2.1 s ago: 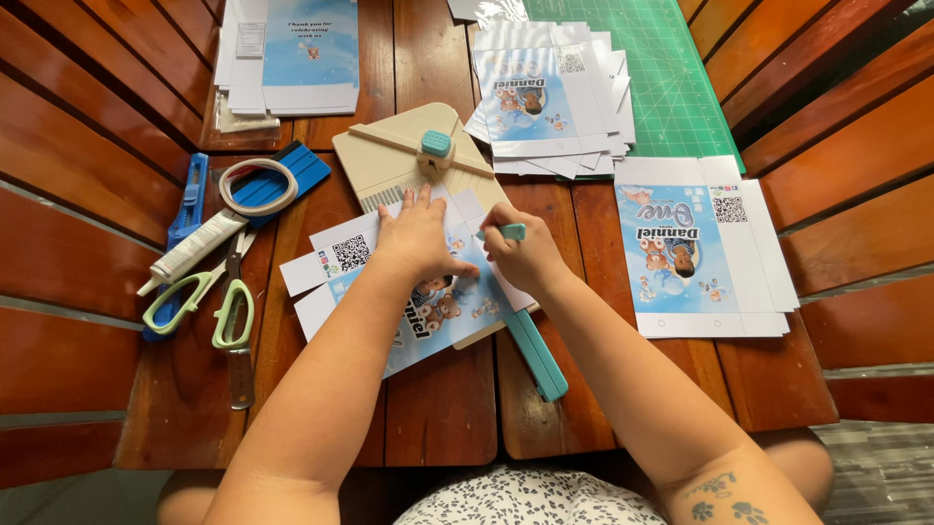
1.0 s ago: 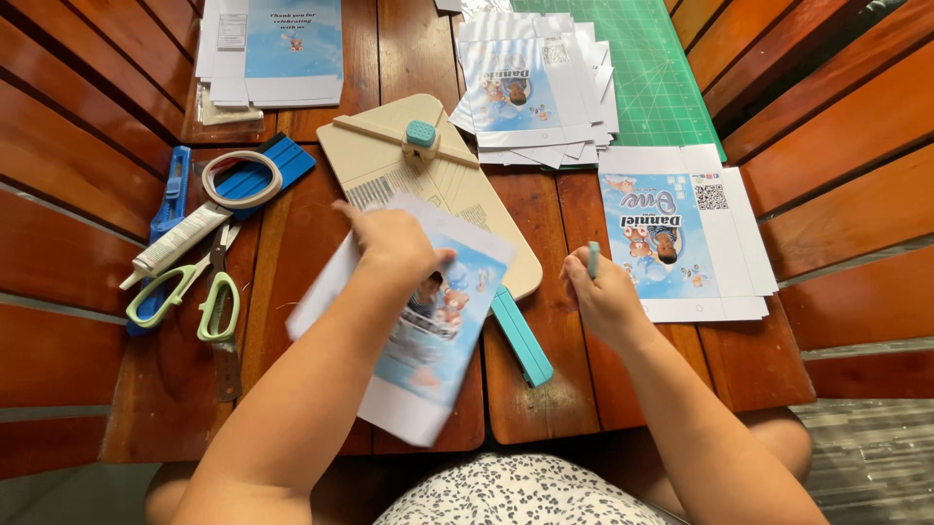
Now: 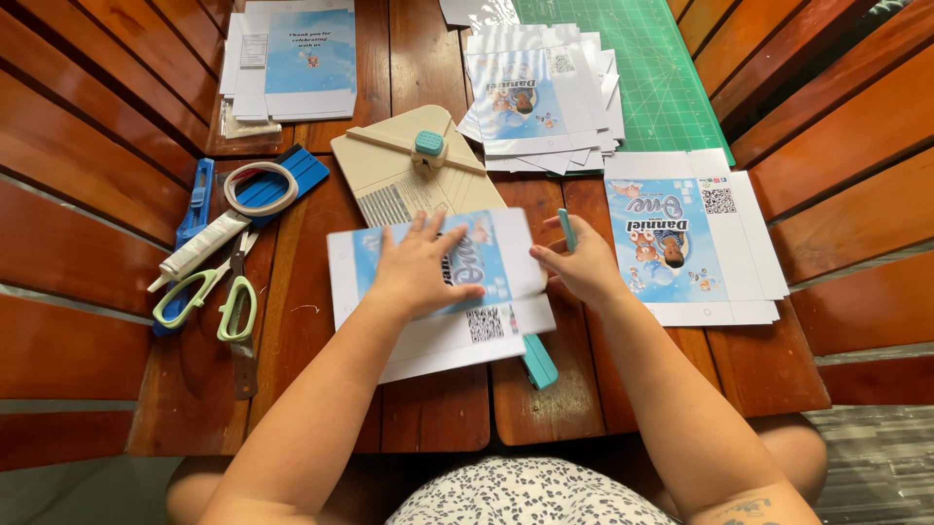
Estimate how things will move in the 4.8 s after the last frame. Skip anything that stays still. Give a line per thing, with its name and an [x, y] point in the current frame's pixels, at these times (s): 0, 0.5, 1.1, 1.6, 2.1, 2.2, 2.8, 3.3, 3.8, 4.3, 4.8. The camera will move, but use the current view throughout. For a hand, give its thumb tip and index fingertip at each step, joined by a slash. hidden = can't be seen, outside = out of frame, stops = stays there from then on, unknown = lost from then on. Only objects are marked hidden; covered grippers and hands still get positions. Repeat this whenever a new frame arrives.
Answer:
teal scoring tool: [568, 232] [532, 240] [518, 246] [519, 243] [521, 243] [520, 244] [519, 245] [518, 245] [518, 244] [518, 243] [514, 175]
blue and white printed box template: [435, 292] [420, 269] [405, 269] [403, 267] stops
left hand: [487, 293]/[465, 230] [473, 253]/[434, 196] [473, 257]/[433, 197] [470, 255]/[432, 189] stops
right hand: [533, 250]/[546, 225] [507, 262]/[509, 235] [496, 262]/[498, 234] [499, 253]/[499, 228] [499, 252]/[498, 227] [499, 253]/[498, 227] [499, 252]/[497, 228] [500, 253]/[498, 228] [500, 253]/[497, 227] [499, 253]/[497, 229] [506, 155]/[490, 167]

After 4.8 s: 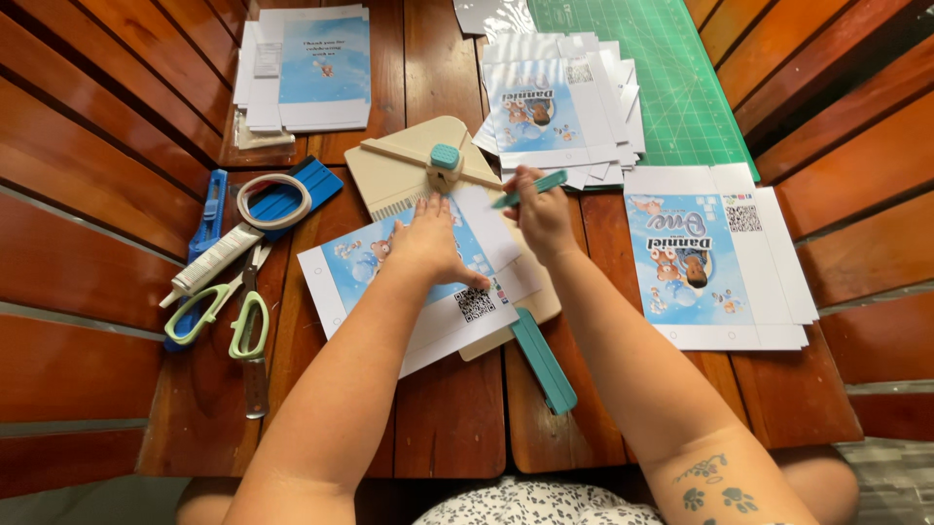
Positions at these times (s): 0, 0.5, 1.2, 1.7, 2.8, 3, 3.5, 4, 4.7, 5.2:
teal scoring tool: [530, 190] [485, 191] [477, 189] [501, 221] [546, 303] [555, 306] [557, 326] [607, 286] [651, 151] [783, 250]
blue and white printed box template: [416, 277] [412, 279] [413, 280] [412, 278] [415, 278] [414, 279] [411, 296] [497, 153] [550, 95] [550, 95]
left hand: [494, 285]/[446, 201] [493, 287]/[446, 202] [493, 288]/[446, 203] [495, 287]/[445, 202] [497, 285]/[446, 201] [497, 284]/[448, 201] [400, 266]/[379, 226] [442, 167]/[438, 165] [448, 220]/[437, 210] [450, 223]/[444, 219]
right hand: [522, 169]/[505, 181] [470, 187]/[464, 184] [464, 185]/[461, 188] [485, 219]/[481, 223] [529, 298]/[523, 297] [540, 303]/[532, 306] [535, 347]/[542, 356] [558, 281]/[562, 262] [605, 153]/[644, 152] [717, 265]/[793, 262]

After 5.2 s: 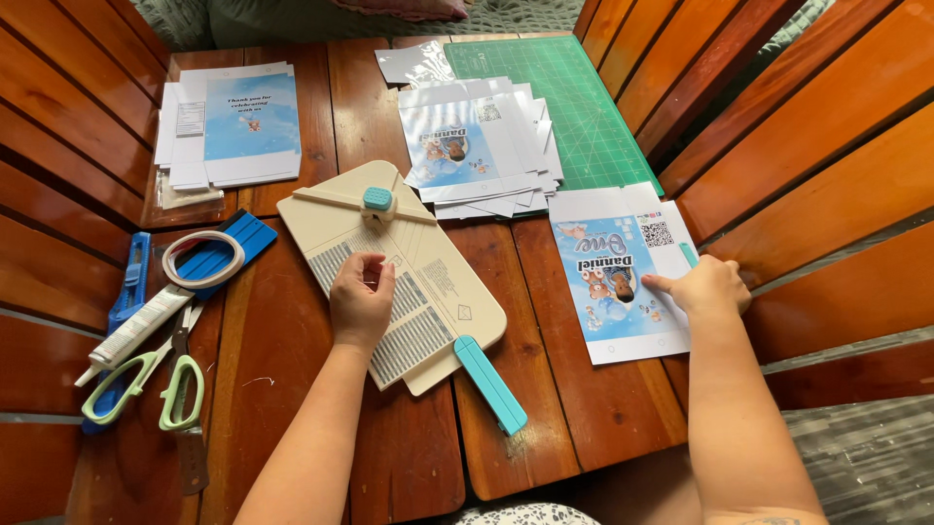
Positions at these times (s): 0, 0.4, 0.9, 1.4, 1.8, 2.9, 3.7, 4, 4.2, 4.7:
teal scoring tool: [690, 258] [692, 258] [728, 243] [585, 280] [453, 386] [464, 282] stops
blue and white printed box template: [633, 271] [638, 271] [644, 271] [479, 265] [382, 325] [360, 323] stops
left hand: [388, 265]/[382, 262] [387, 265]/[383, 263] [390, 267]/[386, 263] [312, 215]/[309, 212] [424, 291]/[395, 257] [424, 300]/[382, 244] [423, 300]/[384, 242] [422, 301]/[383, 242] [422, 300]/[382, 242] [423, 312]/[383, 243]
right hand: [638, 277]/[701, 267] [648, 278]/[704, 266] [701, 266]/[719, 255] [543, 282]/[565, 262] [421, 394]/[417, 395] [442, 298]/[460, 288] stops

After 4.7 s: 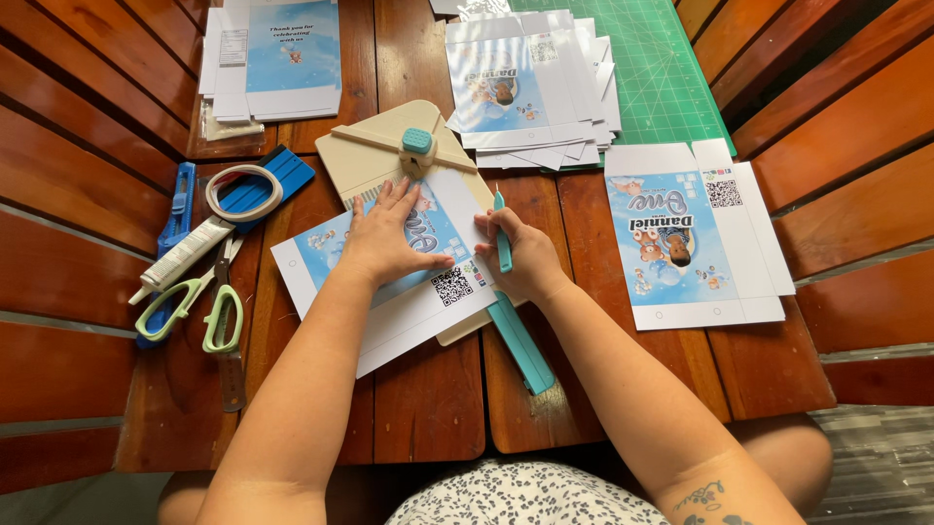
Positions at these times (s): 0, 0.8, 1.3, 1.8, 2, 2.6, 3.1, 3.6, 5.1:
teal scoring tool: [502, 233] [502, 234] [501, 233] [502, 234] [501, 235] [500, 233] [507, 223] [460, 173] [477, 212]
right hand: [476, 245]/[496, 240] [472, 248]/[496, 238] [473, 250]/[495, 240] [473, 249]/[496, 240] [473, 248]/[495, 241] [473, 249]/[495, 240] [480, 226]/[491, 226] [446, 168]/[436, 163] [463, 208]/[456, 211]

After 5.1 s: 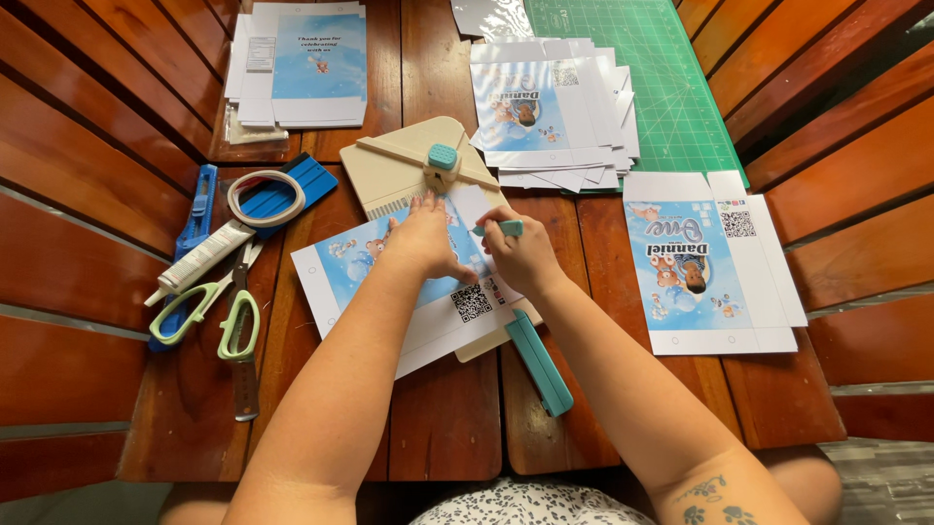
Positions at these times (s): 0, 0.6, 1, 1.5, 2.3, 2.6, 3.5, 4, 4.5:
teal scoring tool: [501, 229] [526, 276] [540, 296] [571, 294] [537, 292] [530, 272] stops
blue and white printed box template: [409, 279] [409, 279] [410, 280] [412, 282] [427, 315] [424, 296] stops
left hand: [477, 278]/[439, 202] [479, 279]/[439, 200] [480, 281]/[440, 201] [481, 281]/[440, 201] [467, 272]/[443, 220] [472, 264]/[440, 200] [470, 259]/[439, 194] [471, 260]/[438, 196] [472, 277]/[435, 196]
right hand: [488, 225]/[479, 227] [514, 270]/[501, 269] [529, 290]/[514, 290] [556, 281]/[540, 293] [503, 316]/[529, 296] [496, 292]/[520, 271] [498, 283]/[519, 266] stops

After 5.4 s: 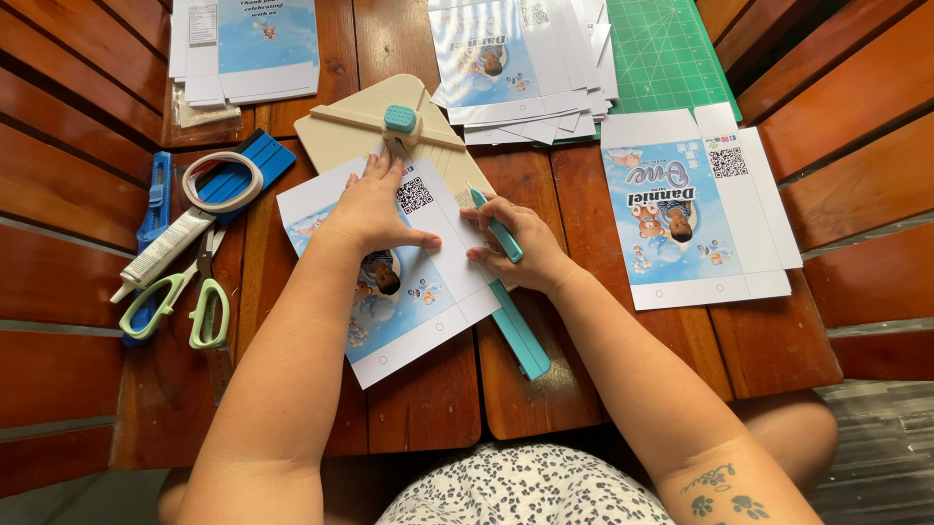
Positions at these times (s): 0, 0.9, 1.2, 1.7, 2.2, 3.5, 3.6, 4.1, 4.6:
teal scoring tool: [498, 227] [500, 155] [445, 155] [442, 157] [446, 166] [558, 232] [550, 206] [531, 202] [539, 197]
blue and white printed box template: [388, 264] [391, 267] [394, 268] [394, 268] [393, 267] [393, 262] [392, 265] [431, 260] [431, 259]
right hand: [464, 252]/[486, 230] [489, 138]/[467, 154] [429, 148]/[421, 146] [428, 155]/[421, 154] [433, 162]/[428, 166] [538, 226]/[525, 249] [536, 225]/[518, 223] [505, 231]/[513, 233] [506, 228]/[522, 229]

